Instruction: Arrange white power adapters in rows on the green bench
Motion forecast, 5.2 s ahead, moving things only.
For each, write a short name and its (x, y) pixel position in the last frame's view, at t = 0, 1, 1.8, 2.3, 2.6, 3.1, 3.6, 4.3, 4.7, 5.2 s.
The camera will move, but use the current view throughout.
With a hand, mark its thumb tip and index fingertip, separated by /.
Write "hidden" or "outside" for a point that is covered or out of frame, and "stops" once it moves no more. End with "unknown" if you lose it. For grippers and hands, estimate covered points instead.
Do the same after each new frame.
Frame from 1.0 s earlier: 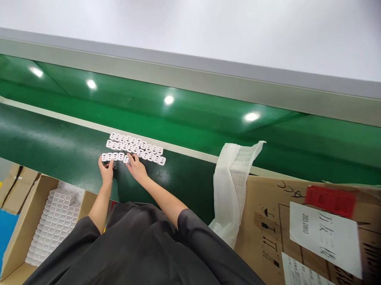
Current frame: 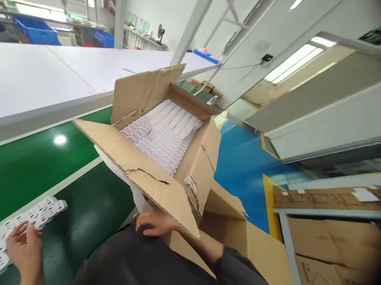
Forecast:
bunch of white power adapters: hidden (157, 130) (109, 185) (66, 236) (61, 241) (43, 246) (36, 245) (28, 248) (33, 244) (44, 237)
right hand: (143, 237)/(136, 235) (154, 133)/(157, 115) unknown

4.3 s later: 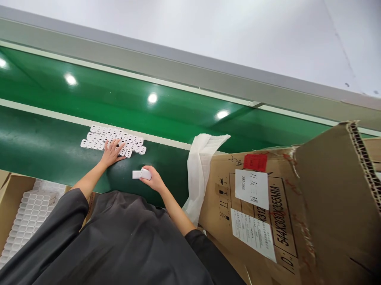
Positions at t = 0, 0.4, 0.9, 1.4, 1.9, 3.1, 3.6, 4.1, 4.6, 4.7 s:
bunch of white power adapters: hidden hidden hidden hidden hidden outside (286, 222) (200, 197) (142, 180) (141, 181)
left hand: (126, 156)/(124, 144) (125, 164)/(122, 155) (134, 167)/(135, 161) (127, 159)/(125, 160) (136, 162)/(135, 162) unknown
right hand: (141, 179)/(142, 169) (137, 174)/(135, 167) (140, 167)/(143, 157) (136, 161)/(143, 153) (153, 186)/(152, 176) outside unknown

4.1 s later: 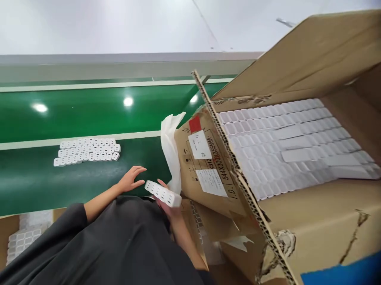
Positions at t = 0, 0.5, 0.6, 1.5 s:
bunch of white power adapters: (174, 173) (123, 178) (122, 180) (77, 174)
left hand: (145, 181)/(147, 170) (125, 185)/(124, 171) (125, 184)/(123, 172) (84, 176)/(81, 169)

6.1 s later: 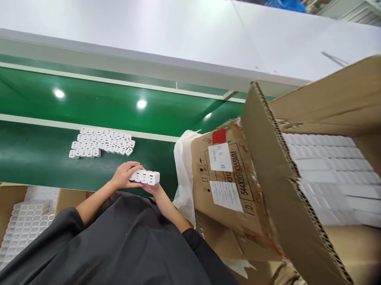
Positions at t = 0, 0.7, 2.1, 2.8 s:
bunch of white power adapters: (143, 177) (124, 169) (114, 159) (113, 156)
left hand: (141, 185)/(141, 167) (125, 173)/(124, 164) (109, 163)/(107, 165) (126, 165)/(125, 167)
right hand: (131, 175)/(128, 172) (134, 168)/(133, 166) (126, 167)/(124, 161) (154, 188)/(151, 183)

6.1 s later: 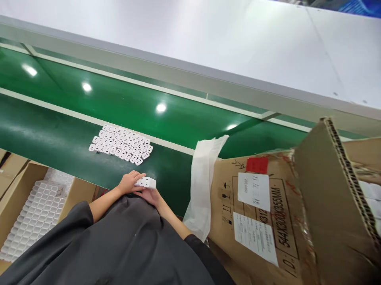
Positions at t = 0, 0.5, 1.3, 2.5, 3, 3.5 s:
bunch of white power adapters: (145, 182) (135, 177) (105, 158) (103, 157) stops
left hand: (144, 187)/(145, 175) (133, 181)/(133, 172) (108, 164)/(107, 156) (100, 164)/(96, 167) unknown
right hand: (146, 182)/(138, 179) (140, 180)/(135, 177) (146, 185)/(140, 176) (118, 167)/(111, 161) (123, 181)/(119, 174) outside

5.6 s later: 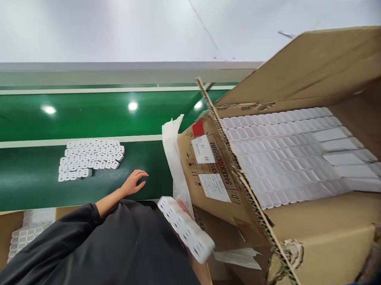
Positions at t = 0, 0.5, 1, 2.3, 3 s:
bunch of white power adapters: hidden (118, 182) (115, 180) (105, 178) (103, 174)
left hand: (144, 182)/(148, 177) (120, 187)/(118, 173) (116, 184)/(115, 174) (111, 192)/(110, 189) (106, 182)/(106, 183)

